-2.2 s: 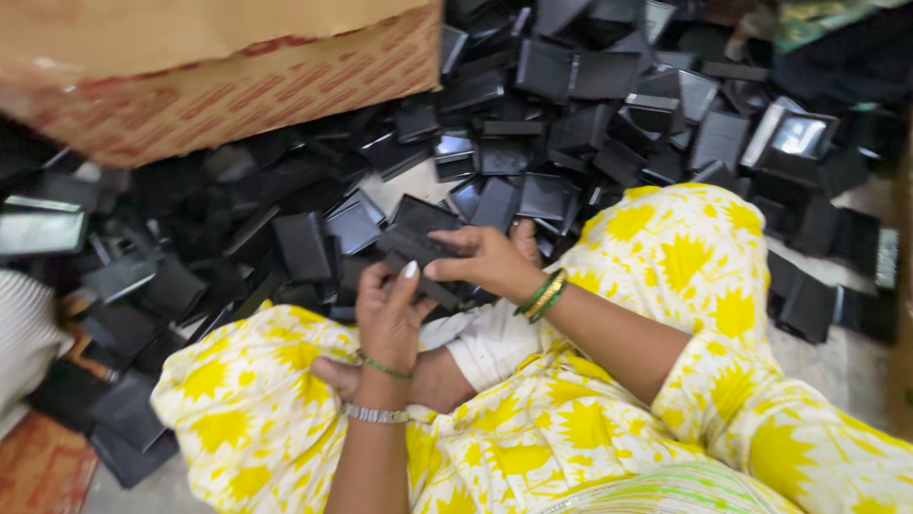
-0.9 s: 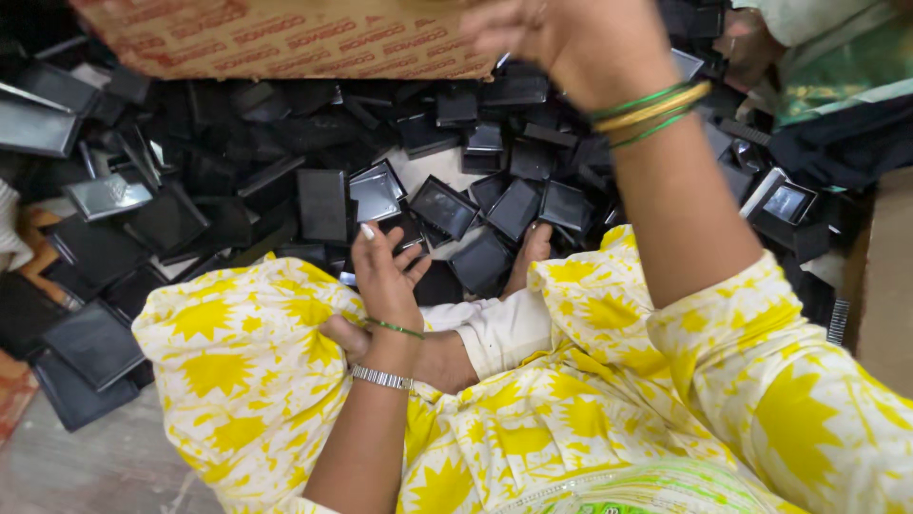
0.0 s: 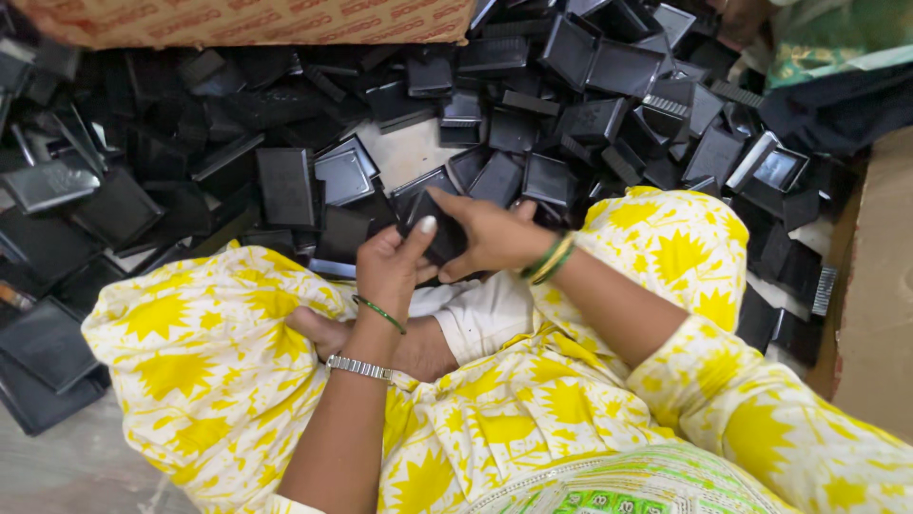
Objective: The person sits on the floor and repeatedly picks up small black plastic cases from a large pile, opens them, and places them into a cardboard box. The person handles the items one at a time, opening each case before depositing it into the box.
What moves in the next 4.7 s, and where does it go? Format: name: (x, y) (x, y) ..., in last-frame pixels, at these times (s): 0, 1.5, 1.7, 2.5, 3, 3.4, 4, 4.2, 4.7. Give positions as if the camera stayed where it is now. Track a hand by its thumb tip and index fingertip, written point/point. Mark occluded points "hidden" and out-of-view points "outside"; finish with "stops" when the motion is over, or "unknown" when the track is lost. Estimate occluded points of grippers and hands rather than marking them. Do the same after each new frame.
black plastic case: (434, 224) (423, 221) (411, 229) (386, 218) (410, 217) (421, 215) outside hidden hidden
left hand: (427, 225)/(432, 226) (388, 222)/(377, 209) (392, 221)/(377, 208) (376, 218)/(344, 184) (408, 222)/(377, 196) (422, 221)/(384, 188) (353, 209)/(371, 192) (346, 219)/(361, 209) (378, 221)/(375, 212)
right hand: (448, 264)/(433, 193) (444, 256)/(430, 205) (438, 261)/(425, 208) (463, 224)/(434, 194) (425, 235)/(415, 193) (435, 246)/(421, 195) outside outside (506, 205)/(469, 170)

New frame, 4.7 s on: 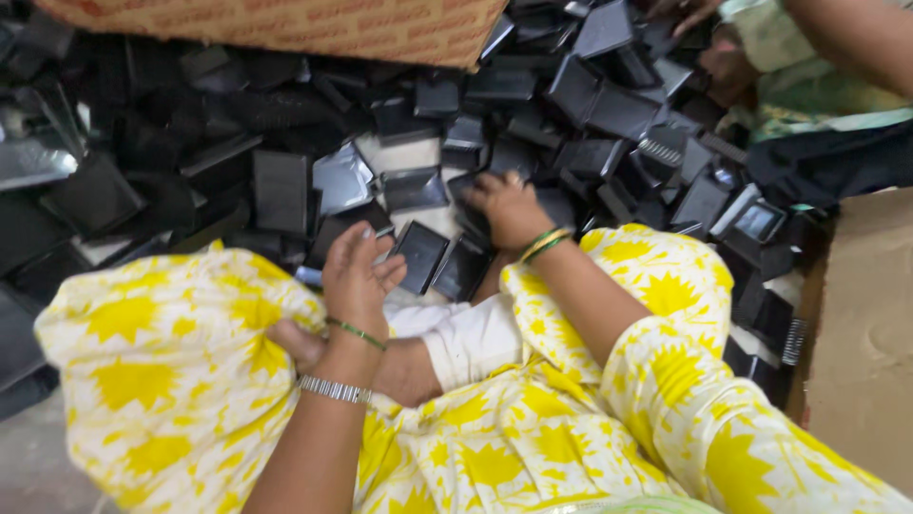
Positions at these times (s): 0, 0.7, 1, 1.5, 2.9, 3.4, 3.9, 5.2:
black plastic case: (475, 204) (404, 252) (381, 265) (398, 260) (418, 251) (413, 252) outside hidden
left hand: (369, 236)/(367, 226) (289, 250)/(258, 238) (313, 239)/(279, 233) (344, 228)/(306, 222) (390, 232)/(395, 199) (431, 247)/(424, 214) (302, 231)/(335, 205) (347, 245)/(343, 238)
right hand: (498, 230)/(465, 192) (412, 287)/(400, 223) (409, 290)/(392, 242) (409, 240)/(400, 223) (473, 250)/(449, 227) (441, 271)/(424, 233) (554, 45)/(537, 51) (363, 284)/(362, 274)

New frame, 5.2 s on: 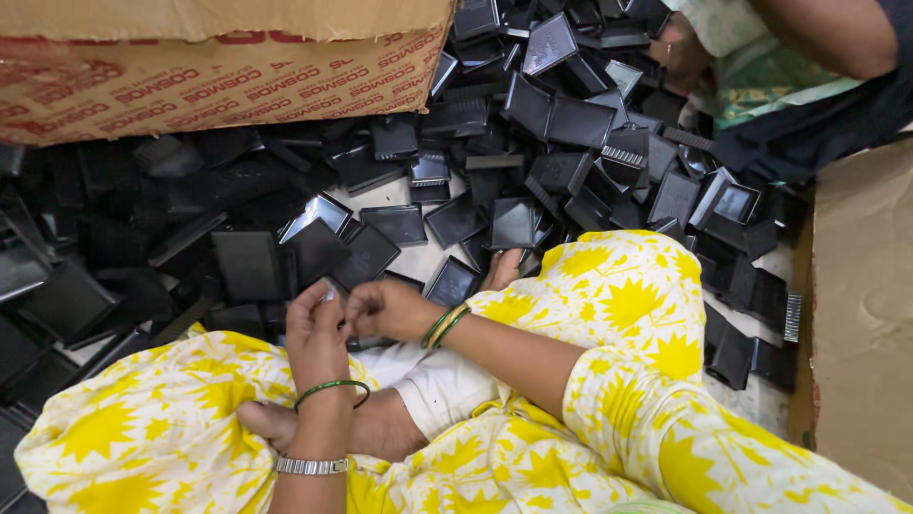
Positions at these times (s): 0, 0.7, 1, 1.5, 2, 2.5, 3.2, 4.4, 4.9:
black plastic case: (347, 303) (334, 296) (339, 294) (347, 274) (382, 279) (351, 56) hidden hidden hidden
black plastic case: (248, 264) (248, 264) (248, 264) (248, 264) (248, 264) (248, 264) (273, 259) (387, 284) (388, 287)
left hand: (331, 296)/(328, 288) (293, 285)/(340, 290) (300, 281)/(321, 262) (320, 285)/(312, 258) (381, 287)/(339, 247) (305, 275)/(306, 257) (292, 279)/(276, 284) (384, 290)/(334, 238) (382, 279)/(361, 253)
right hand: (355, 328)/(353, 319) (380, 269)/(369, 258) (427, 239)/(438, 230) (402, 279)/(380, 252) (397, 313)/(373, 263) (409, 100)/(389, 116) (309, 257)/(301, 218) (439, 300)/(406, 281) (405, 324)/(384, 270)

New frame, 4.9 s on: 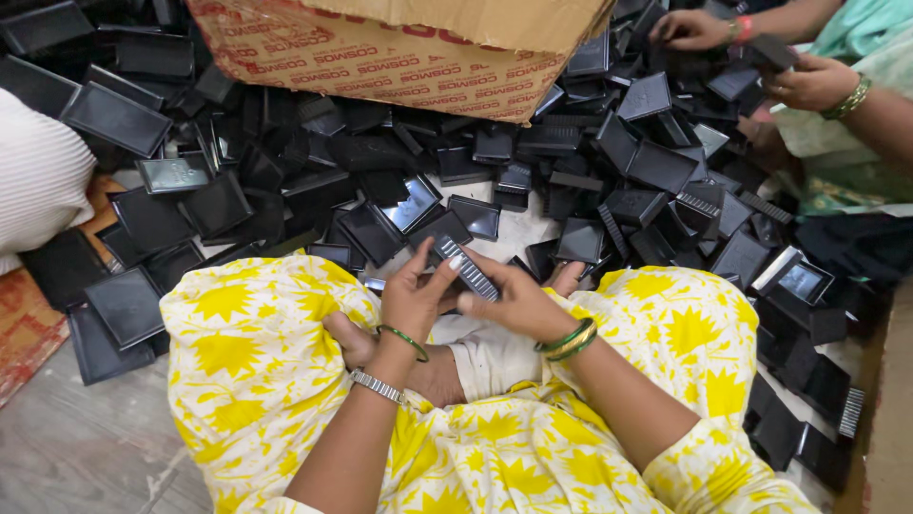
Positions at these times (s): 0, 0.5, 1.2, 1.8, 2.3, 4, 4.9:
black plastic case: (459, 267) (533, 13) hidden hidden hidden hidden hidden
black plastic case: hidden hidden (392, 253) (409, 283) (425, 285) hidden hidden
black plastic case: hidden hidden hidden hidden hidden (444, 284) (416, 276)
black ribbed case half: hidden hidden hidden (614, 209) (509, 219) hidden hidden
left hand: (452, 264)/(437, 240) (377, 245)/(386, 232) (374, 258)/(355, 253) (386, 249)/(408, 241) (401, 255)/(414, 237) (376, 246)/(405, 236) (402, 260)/(431, 273)
right hand: (465, 303)/(457, 255) (510, 127)/(535, 117) (389, 277)/(396, 272) (599, 216)/(618, 208) (491, 229)/(507, 212) unknown

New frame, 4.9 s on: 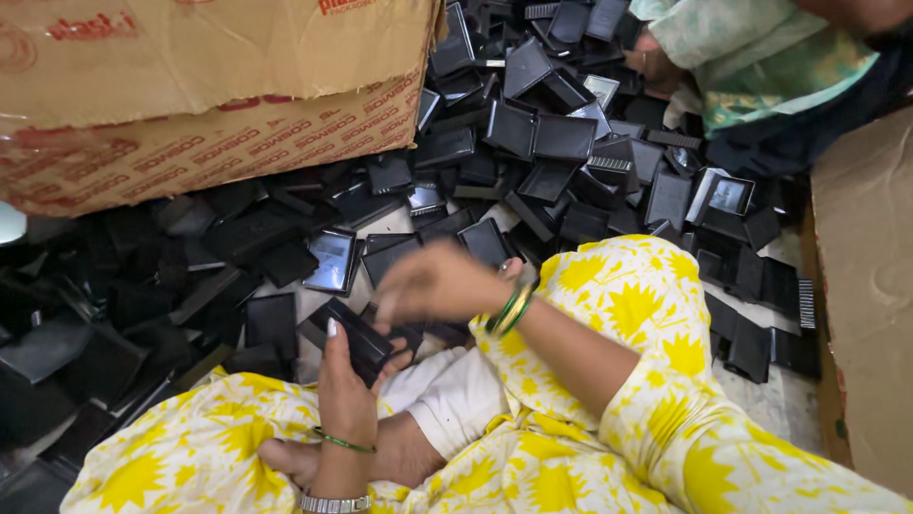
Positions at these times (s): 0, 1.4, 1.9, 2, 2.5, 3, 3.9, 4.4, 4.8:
black plastic case: (352, 340) (379, 303) (394, 309) (422, 28) hidden hidden hidden hidden hidden
black plastic case: hidden hidden hidden hidden hidden (443, 198) (421, 162) hidden hidden
black plastic case: hidden (378, 206) (378, 206) (378, 206) (378, 206) (378, 206) (378, 206) (378, 206) (399, 186)
left hand: (333, 328)/(372, 323) (390, 317)/(348, 277) (391, 317)/(397, 303) (343, 313)/(373, 294) (362, 313)/(381, 302) (369, 317)/(380, 313) (373, 317)/(381, 310) (380, 317)/(387, 308) (376, 328)/(384, 319)
right hand: (409, 304)/(402, 288) (414, 307)/(388, 282) (409, 291)/(397, 284) (481, 73)/(494, 33) (420, 159)/(457, 155) (431, 218)/(429, 180) (458, 161)/(459, 124) (381, 8)/outside (417, 204)/(402, 198)

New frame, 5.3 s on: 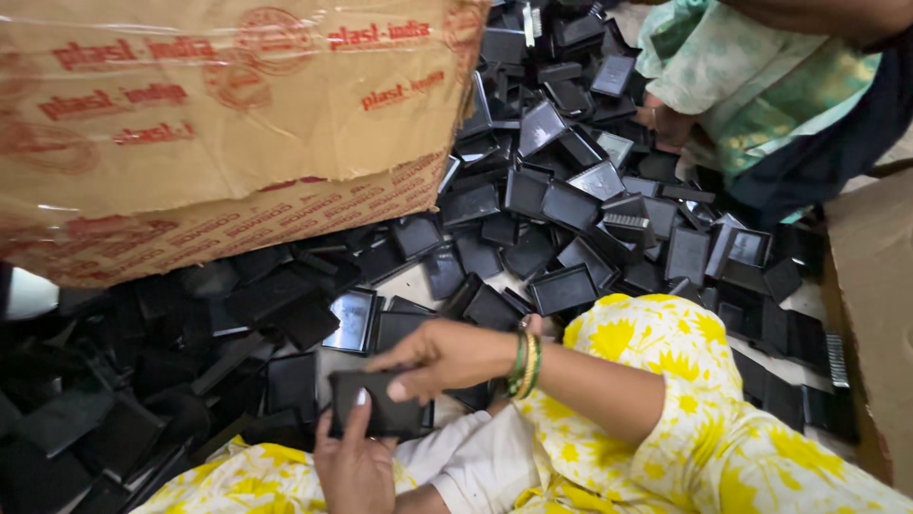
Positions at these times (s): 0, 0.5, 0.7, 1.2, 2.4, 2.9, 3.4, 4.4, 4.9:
black plastic case: (377, 403) (386, 402) (393, 396) (378, 396) (409, 367) (401, 387) hidden hidden hidden
black plastic case: hidden hidden hidden hidden hidden hidden hidden (434, 221) (424, 271)
black ribbed case half: hidden hidden hidden (480, 243) (422, 343) (409, 375) hidden hidden hidden
left hand: (357, 399)/(347, 390) (361, 406)/(367, 377) (342, 387)/(369, 364) (320, 383)/(373, 356) (411, 381)/(371, 336) (380, 382)/(372, 342) (354, 377)/(376, 351) (391, 374)/(396, 362) (395, 376)/(397, 363)
right hand: (402, 386)/(379, 368) (476, 193)/(478, 157) (473, 238)/(473, 218) (488, 266)/(494, 247) (437, 346)/(415, 327) (422, 412)/(404, 346) (403, 81)/(408, 70) (442, 249)/(461, 183) (442, 303)/(447, 252)

